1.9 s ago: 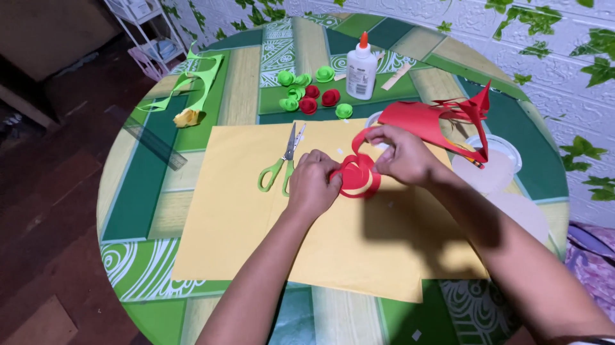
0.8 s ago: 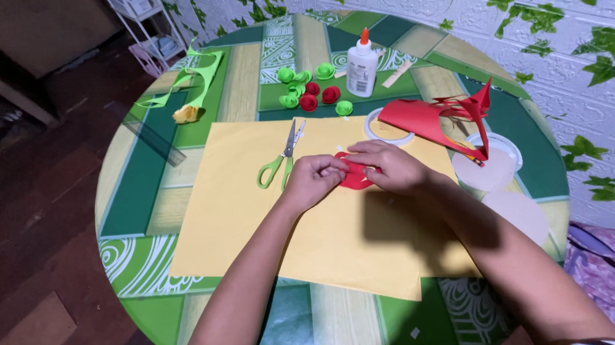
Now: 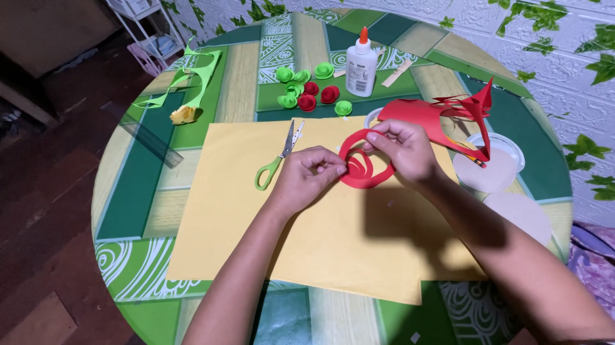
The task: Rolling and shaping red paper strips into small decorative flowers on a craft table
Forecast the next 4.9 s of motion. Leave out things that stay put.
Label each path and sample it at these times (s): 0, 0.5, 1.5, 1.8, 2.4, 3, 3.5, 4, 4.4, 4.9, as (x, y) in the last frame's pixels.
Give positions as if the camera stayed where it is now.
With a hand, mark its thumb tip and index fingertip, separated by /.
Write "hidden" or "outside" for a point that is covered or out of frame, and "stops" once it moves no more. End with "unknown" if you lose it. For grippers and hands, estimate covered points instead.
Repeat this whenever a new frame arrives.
left hand: (343, 172)/(347, 168) (342, 170)/(351, 167) (353, 177)/(355, 170) (348, 171)/(349, 165) (351, 164)/(351, 155) (349, 160)/(345, 149) (343, 154)/(336, 145) (338, 153)/(340, 143) (348, 155)/(348, 149) (344, 148)/(345, 146)
right hand: (367, 136)/(364, 136) (362, 148)/(360, 143) (356, 160)/(367, 152) (353, 164)/(353, 154) (353, 162)/(360, 156) (353, 158)/(362, 152) (351, 162)/(353, 152) (356, 152)/(360, 145) (354, 154)/(360, 148) (355, 153)/(357, 139)

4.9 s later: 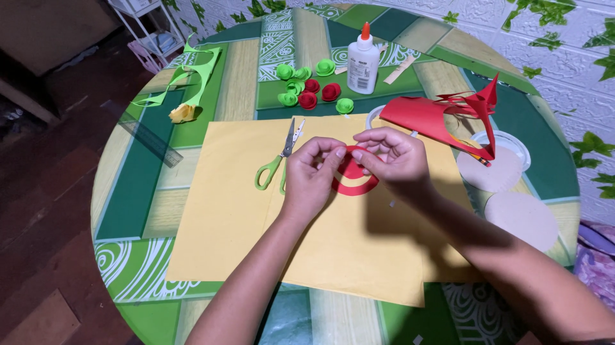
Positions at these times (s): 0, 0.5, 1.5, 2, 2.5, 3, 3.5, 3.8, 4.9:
right hand: (356, 152)/(358, 138) (351, 154)/(351, 147) stops

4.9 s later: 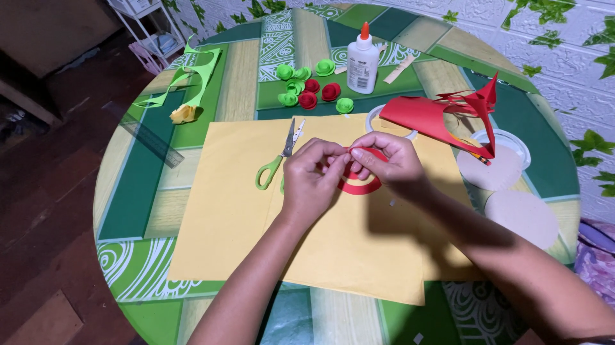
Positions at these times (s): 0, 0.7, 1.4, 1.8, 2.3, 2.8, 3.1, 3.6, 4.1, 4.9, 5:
right hand: (354, 151)/(351, 151) (356, 154)/(344, 157) (355, 150)/(331, 148) (349, 160)/(341, 151) (352, 154)/(346, 153) stops

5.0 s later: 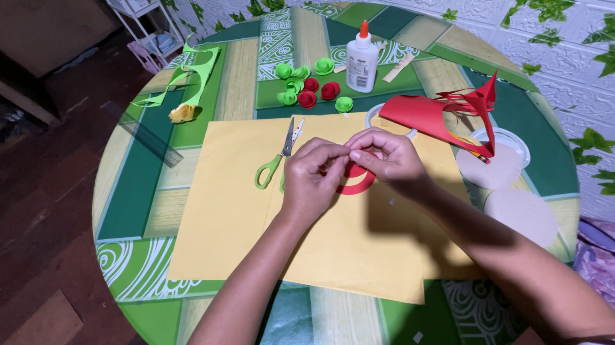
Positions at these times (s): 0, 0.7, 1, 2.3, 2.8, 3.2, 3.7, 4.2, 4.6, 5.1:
red paper spiral strip: (356, 172) (354, 172) (352, 173) (354, 154) (359, 134) (362, 125) (362, 124) (363, 125) (365, 134) (366, 129)
left hand: (346, 156)/(351, 151) (340, 156)/(339, 157) (344, 158)/(344, 156) (355, 125)/(355, 111) (343, 78)/(340, 73) (342, 79)/(346, 63) (335, 84)/(340, 71) (340, 86)/(345, 73) (337, 86)/(339, 81) (339, 91)/(339, 78)
right hand: (350, 154)/(350, 154) (356, 154)/(344, 152) (351, 156)/(348, 152) (349, 119)/(347, 122) (344, 73)/(342, 75) (342, 80)/(343, 65) (344, 85)/(343, 66) (347, 86)/(346, 64) (344, 93)/(344, 64) (343, 90)/(340, 61)

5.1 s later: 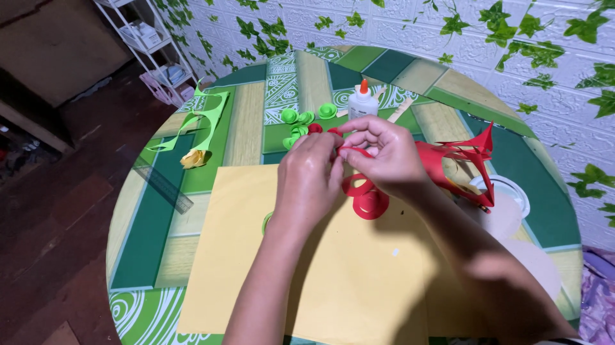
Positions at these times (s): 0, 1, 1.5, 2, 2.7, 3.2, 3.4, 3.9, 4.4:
left hand: (340, 160)/(339, 149) (337, 157)/(340, 152) (346, 156)/(347, 139) (337, 157)/(335, 151) (340, 150)/(345, 141) (344, 154)/(347, 149) (348, 162)/(352, 146) (341, 155)/(342, 147) (340, 157)/(341, 153)
right hand: (344, 155)/(340, 129) (345, 155)/(345, 122) (348, 150)/(347, 116) (345, 160)/(345, 123) (348, 151)/(346, 112) stops

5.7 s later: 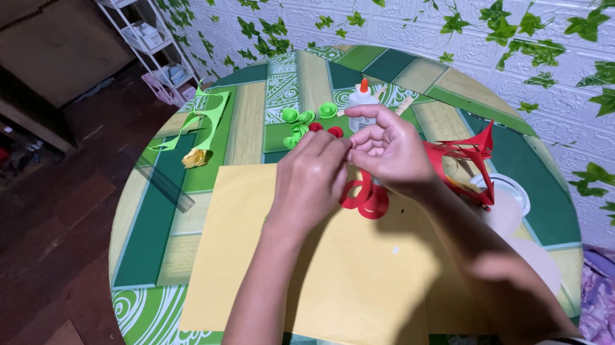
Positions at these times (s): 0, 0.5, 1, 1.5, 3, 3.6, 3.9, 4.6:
red paper spiral strip: (366, 193) (365, 191) (366, 186) (375, 184) (353, 197) (354, 192) (353, 193) (363, 209)
left hand: (343, 157)/(347, 152) (340, 154)/(344, 148) (339, 154)/(345, 145) (341, 150)/(334, 140) (339, 152)/(341, 143) (339, 154)/(339, 144) (338, 155)/(334, 140) (340, 151)/(332, 141)
right hand: (346, 160)/(347, 113) (346, 157)/(351, 106) (349, 150)/(349, 119) (351, 150)/(351, 136) (347, 152)/(346, 123) (343, 164)/(338, 139) stops

